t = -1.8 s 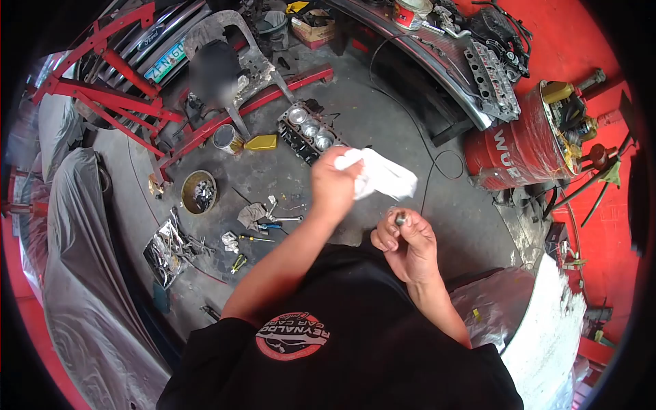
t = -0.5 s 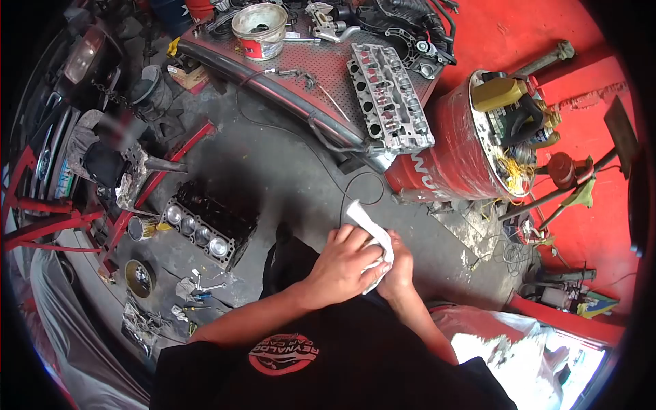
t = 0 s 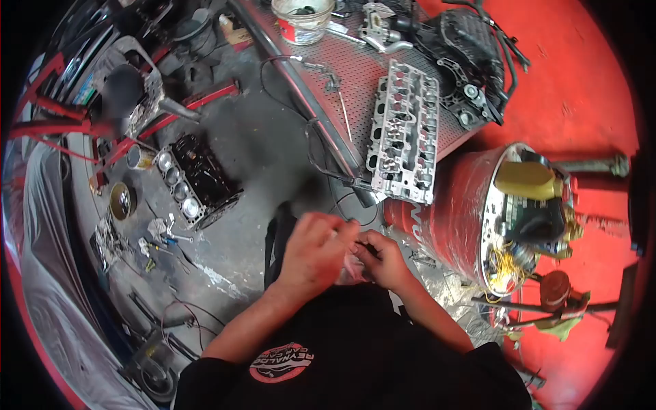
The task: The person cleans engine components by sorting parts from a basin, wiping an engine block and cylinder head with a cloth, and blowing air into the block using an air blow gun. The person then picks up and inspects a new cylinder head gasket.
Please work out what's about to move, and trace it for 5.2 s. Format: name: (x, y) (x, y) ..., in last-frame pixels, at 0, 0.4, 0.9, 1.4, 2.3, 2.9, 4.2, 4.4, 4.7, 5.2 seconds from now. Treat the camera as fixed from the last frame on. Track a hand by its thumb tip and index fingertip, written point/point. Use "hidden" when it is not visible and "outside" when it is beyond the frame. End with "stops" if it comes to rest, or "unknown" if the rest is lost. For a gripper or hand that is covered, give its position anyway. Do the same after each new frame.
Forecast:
white cloth: (354, 266) (353, 267) (412, 197) (398, 203) (409, 201) (442, 169) (475, 95) (474, 98) (462, 120) hidden
aluminium cylinder head: (406, 131) (406, 131) (400, 135) (401, 156) (408, 142) (433, 98) (434, 64) (443, 53) (428, 68) (420, 59)
left hand: (350, 244)/(354, 222) (351, 244)/(350, 232) (341, 194)/(337, 188) (344, 181)/(343, 171) (343, 168)/(347, 163) (362, 100)/(369, 100) (381, 51)/(378, 47) (433, 114)/(433, 113) (459, 114)/(455, 116) (465, 112)/(456, 109)
right hand: (355, 246)/(351, 239) (360, 237)/(347, 240) (402, 194)/(417, 180) (390, 199)/(408, 188) (412, 192)/(405, 193) (435, 164)/(443, 167) (455, 118)/(476, 75) (454, 123)/(472, 77) (445, 136)/(449, 99) (456, 125)/(459, 92)

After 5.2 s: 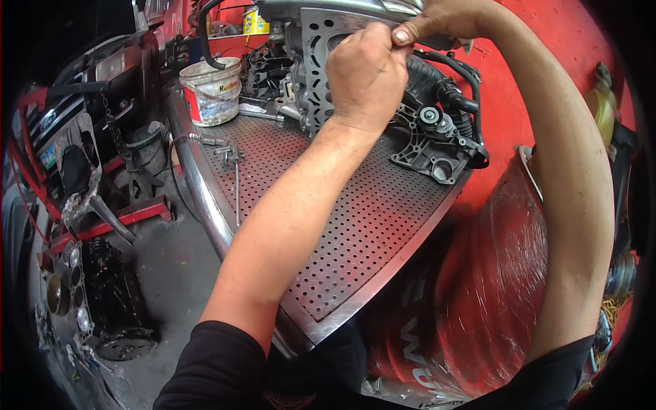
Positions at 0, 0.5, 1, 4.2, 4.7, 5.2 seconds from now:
aluminium cylinder head: (326, 61) (353, 47) (378, 58) hidden hidden hidden
right hand: (399, 51)/(369, 2) (409, 47)/(402, 20) (406, 46)/(413, 28) unknown

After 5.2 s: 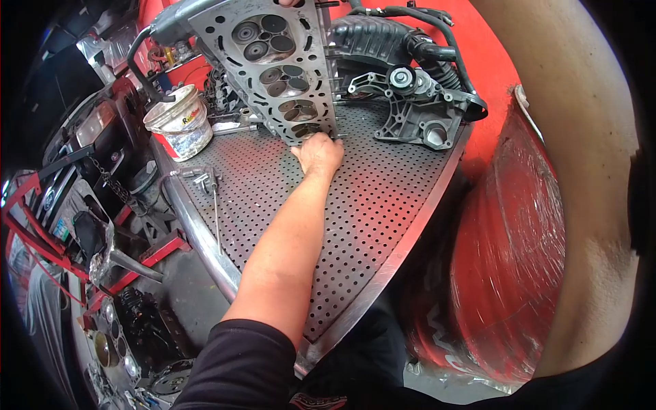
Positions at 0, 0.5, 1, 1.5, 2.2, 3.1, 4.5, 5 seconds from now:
white cloth: hidden outside outside (276, 289) (300, 339) (306, 348) hidden (67, 234)
aluminium cylinder head: hidden (289, 59) (299, 60) (294, 152) (311, 192) (305, 209) (299, 176) (299, 176)

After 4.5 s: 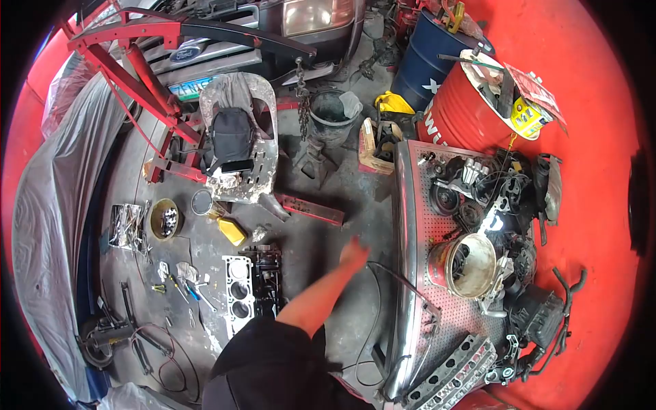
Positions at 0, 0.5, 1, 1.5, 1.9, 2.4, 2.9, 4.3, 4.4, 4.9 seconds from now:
white cloth: hidden (376, 407) outside outside outside (262, 356) hidden (439, 354) (435, 360) (246, 374)
air blow gun with hose: (430, 323) (430, 323) (430, 323) (430, 323) hidden hidden hidden (453, 317) (443, 318) (264, 373)
left hand: (368, 248)/(356, 236) outside/(383, 408) (299, 408)/(301, 405) outside (233, 391)/(233, 386) (207, 376)/(198, 364) (198, 369)/(191, 361) (238, 391)/(234, 381) (236, 389)/(232, 377) outside/(245, 396)
right hand: (380, 381)/(389, 376) (405, 405)/(371, 399) outside (268, 406)/(255, 405) (243, 404)/(241, 400) (265, 351)/(273, 347) (258, 312)/(260, 313) (449, 335)/(454, 332) (445, 341)/(450, 336) (256, 371)/(250, 370)

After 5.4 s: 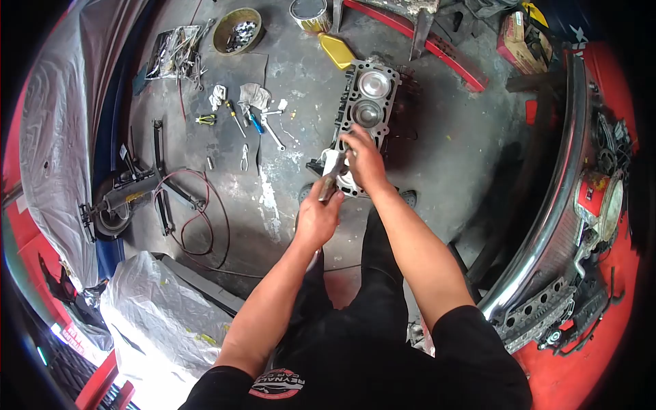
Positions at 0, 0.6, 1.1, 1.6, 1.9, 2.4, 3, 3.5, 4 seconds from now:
white cloth: (334, 164) (395, 269) (371, 122) (370, 168) (360, 249) (364, 254) (367, 248) (339, 172) (331, 250)
air blow gun with hose: (331, 182) (335, 166) (235, 224) (256, 233) (264, 225) (327, 203) (353, 192) (279, 225) (285, 228)
small metal dowel sleeve: hidden hidden hidden hidden hidden (370, 261) (372, 254) (358, 252) (344, 251)
left hand: (340, 198)/(334, 186) (346, 178)/(339, 167) (254, 261)/(255, 249) (278, 249)/(275, 240) (291, 250)/(286, 242) (307, 238)/(296, 238) (308, 231)/(300, 230) (275, 272)/(268, 262) (276, 259)/(274, 247)
right hand: (351, 155)/(346, 141) (389, 283)/(394, 269) (360, 113)/(363, 110) (365, 166)/(368, 167) (356, 246)/(363, 239) (362, 261)/(366, 257) (365, 251)/(369, 247) (328, 190)/(327, 179) (334, 243)/(334, 241)

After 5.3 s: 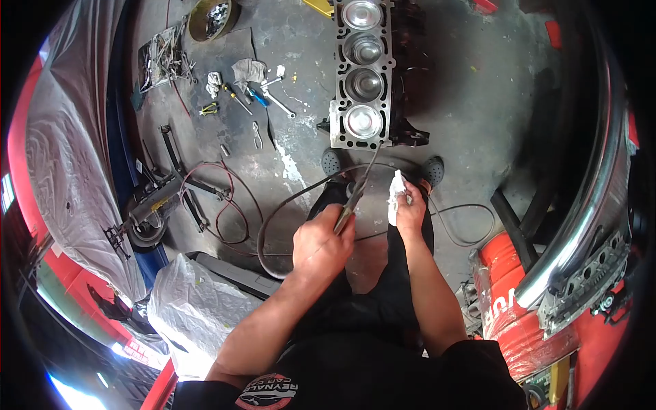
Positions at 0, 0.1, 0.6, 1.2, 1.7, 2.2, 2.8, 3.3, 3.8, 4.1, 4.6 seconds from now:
white cloth: (396, 197) (398, 189) (390, 156) (384, 148) (401, 103) (403, 102) stops
air blow gun with hose: (350, 208) (350, 200) (346, 205) (287, 178) (295, 121) (265, 121) (286, 98) (282, 114) (294, 96) (290, 87) (293, 66)
small metal dowel sleeve: (409, 199) (411, 192) (400, 158) (396, 145) hidden hidden hidden hidden hidden hidden hidden
left hand: (350, 220)/(340, 217) (353, 212)/(341, 213) (346, 220)/(336, 217) (290, 188)/(283, 184) (295, 131)/(281, 136) (268, 135)/(262, 136) (284, 110)/(274, 114) (282, 126)/(273, 120) (290, 111)/(280, 114) (284, 94)/(279, 100) (284, 78)/(270, 82)
right hand: (399, 191)/(403, 183) (402, 187)/(406, 179) (393, 154)/(396, 142) (386, 137)/(395, 133) (400, 102)/(401, 108) (400, 105)/(401, 111) (401, 104)/(403, 108) (402, 105)/(403, 111) (401, 105)/(403, 106) (401, 106)/(403, 107) (405, 108)/(408, 112)

